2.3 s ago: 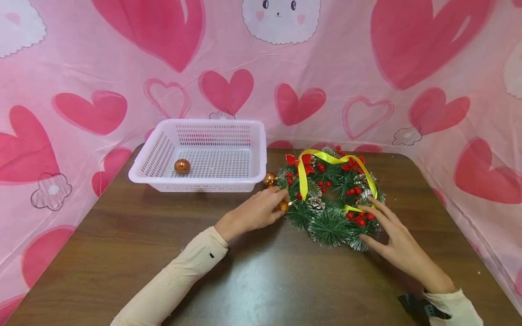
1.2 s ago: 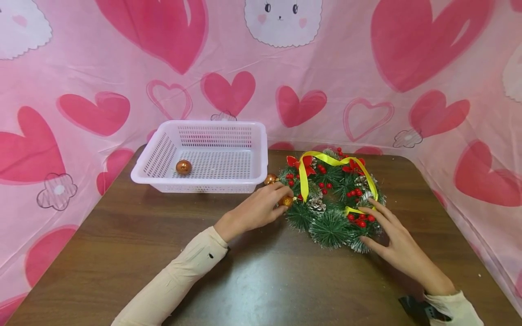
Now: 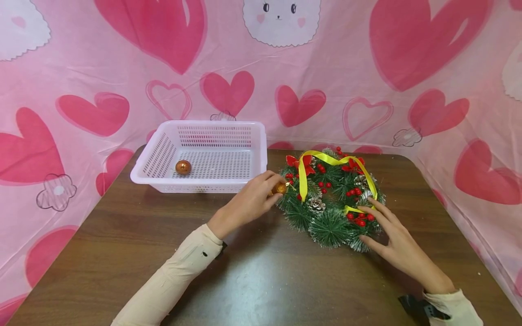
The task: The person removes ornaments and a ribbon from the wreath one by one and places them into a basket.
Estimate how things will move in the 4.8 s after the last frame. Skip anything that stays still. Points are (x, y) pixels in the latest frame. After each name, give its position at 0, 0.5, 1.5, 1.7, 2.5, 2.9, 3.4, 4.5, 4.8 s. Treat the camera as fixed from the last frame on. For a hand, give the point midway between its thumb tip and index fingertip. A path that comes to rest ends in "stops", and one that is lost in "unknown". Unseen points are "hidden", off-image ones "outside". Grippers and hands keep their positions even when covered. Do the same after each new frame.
small textured gold ball ornament: (281, 188) (276, 183) (255, 167) (250, 163) (234, 159) (230, 158) (227, 160) (251, 178) (251, 178)
left hand: (284, 190) (280, 183) (261, 166) (255, 162) (238, 154) (234, 154) (229, 158) (226, 162) (231, 162)

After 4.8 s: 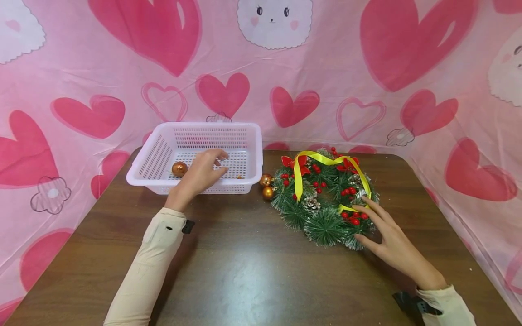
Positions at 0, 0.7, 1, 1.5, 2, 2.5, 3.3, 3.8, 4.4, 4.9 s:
small satin gold ball ornament: (268, 193) (268, 193) (268, 193) (271, 198) (273, 202) (275, 202) (278, 199) (281, 199) (284, 197) (282, 188)
left hand: (227, 163) (256, 174) (271, 187) (281, 199) (280, 205) (281, 202) (284, 200) (287, 201) (290, 199) (287, 189)
right hand: (355, 224) (355, 225) (355, 224) (360, 224) (369, 223) stops

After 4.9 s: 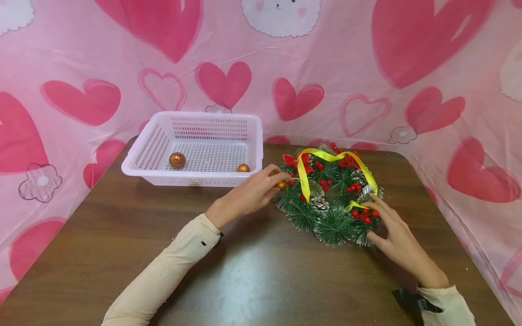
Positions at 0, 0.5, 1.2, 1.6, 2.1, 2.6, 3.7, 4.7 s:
small satin gold ball ornament: (281, 184) (278, 178) (276, 173) (270, 167) (258, 158) (247, 150) (231, 152) hidden
left hand: (287, 185) (284, 179) (281, 175) (275, 169) (262, 159) (250, 150) (233, 153) (233, 154)

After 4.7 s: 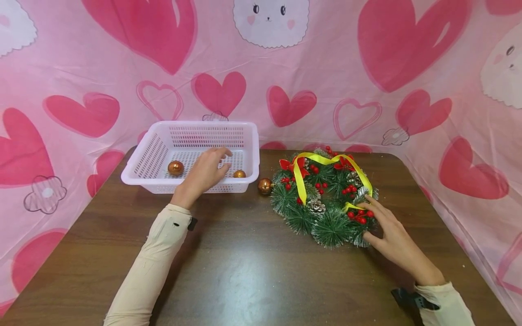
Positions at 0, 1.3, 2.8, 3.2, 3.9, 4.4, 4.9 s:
shiny copper ball ornament: (264, 187) (270, 191) (270, 197) (271, 195) (276, 192) (279, 188) (281, 183)
left hand: (230, 160) (281, 190) (274, 200) (275, 198) (281, 193) (284, 190) (284, 186)

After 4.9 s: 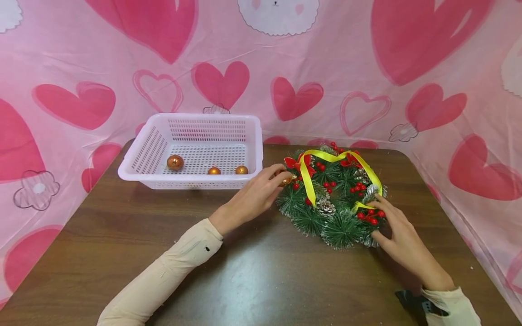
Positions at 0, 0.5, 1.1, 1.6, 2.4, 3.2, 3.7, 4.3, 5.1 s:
shiny copper ball ornament: (285, 181) (287, 178) (281, 169) (275, 163) (255, 148) (240, 139) (232, 136) (223, 136) (224, 148)
left hand: (288, 184) (290, 182) (283, 172) (278, 164) (257, 147) (244, 139) (234, 135) (225, 135) (227, 146)

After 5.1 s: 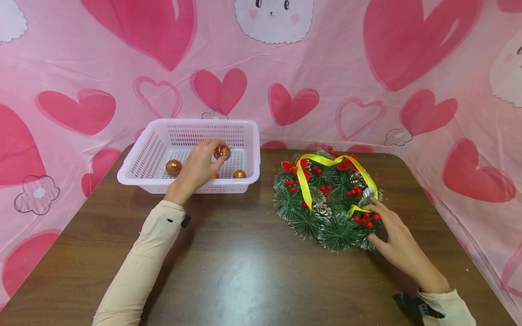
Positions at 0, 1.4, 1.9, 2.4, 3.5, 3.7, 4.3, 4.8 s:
shiny copper ball ornament: (222, 152) (231, 166) stops
yellow satin ribbon: (330, 162) (330, 162) (330, 162) (330, 162) (333, 164) (335, 162) (344, 165) (343, 150)
left hand: (225, 150) (243, 157) (282, 171) (302, 174) (305, 182) (302, 177) (291, 165) (282, 159)
right hand: (369, 224) (373, 221) (382, 188) (371, 169) (380, 171) (387, 169) (411, 162) (418, 163)

